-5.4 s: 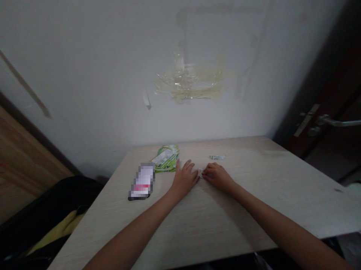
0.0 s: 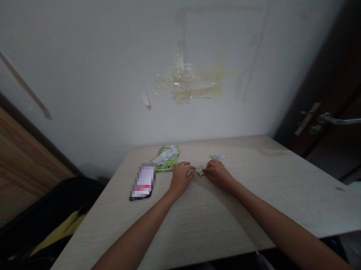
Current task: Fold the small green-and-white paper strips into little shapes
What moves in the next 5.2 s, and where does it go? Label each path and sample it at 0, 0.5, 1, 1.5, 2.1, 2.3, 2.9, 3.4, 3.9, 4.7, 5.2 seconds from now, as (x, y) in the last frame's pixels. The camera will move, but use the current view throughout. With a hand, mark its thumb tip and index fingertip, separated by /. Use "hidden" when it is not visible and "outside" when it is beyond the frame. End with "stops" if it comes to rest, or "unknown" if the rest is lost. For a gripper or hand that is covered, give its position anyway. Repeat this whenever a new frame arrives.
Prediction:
left hand: (194, 171)/(196, 169) (197, 174)/(197, 171) (197, 176)/(197, 171) (196, 173)/(198, 171) (197, 174)/(198, 170) (197, 174)/(198, 171) (197, 177)/(198, 171) (197, 179)/(195, 177) (195, 175)/(194, 176) stops

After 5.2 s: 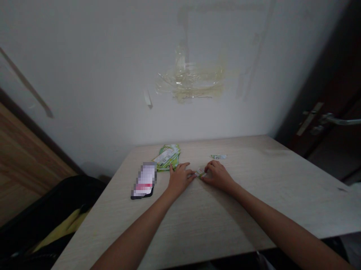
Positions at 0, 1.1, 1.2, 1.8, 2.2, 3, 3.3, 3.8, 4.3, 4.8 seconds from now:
right hand: (203, 178)/(205, 172) (201, 178)/(201, 178) (201, 177)/(200, 177) (201, 173)/(201, 174) (202, 173)/(203, 173) stops

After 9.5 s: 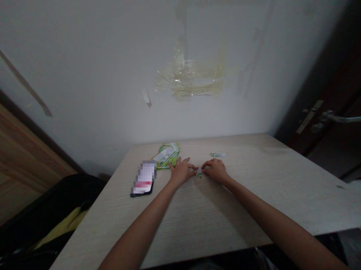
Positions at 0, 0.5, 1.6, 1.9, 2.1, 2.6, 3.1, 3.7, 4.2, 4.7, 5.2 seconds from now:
small folded green-and-white paper: (199, 173) (199, 173) (200, 174) (200, 173) (200, 173) (200, 173) (200, 172) (199, 172) (200, 169) (202, 166) (202, 165)

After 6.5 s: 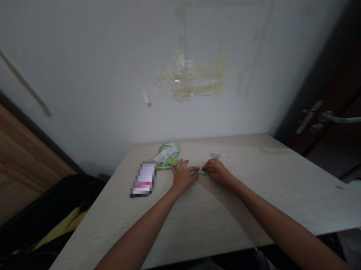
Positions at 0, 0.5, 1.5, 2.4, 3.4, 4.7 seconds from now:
right hand: (209, 171)/(202, 170) (206, 170)/(202, 170) (204, 167)/(205, 168) stops

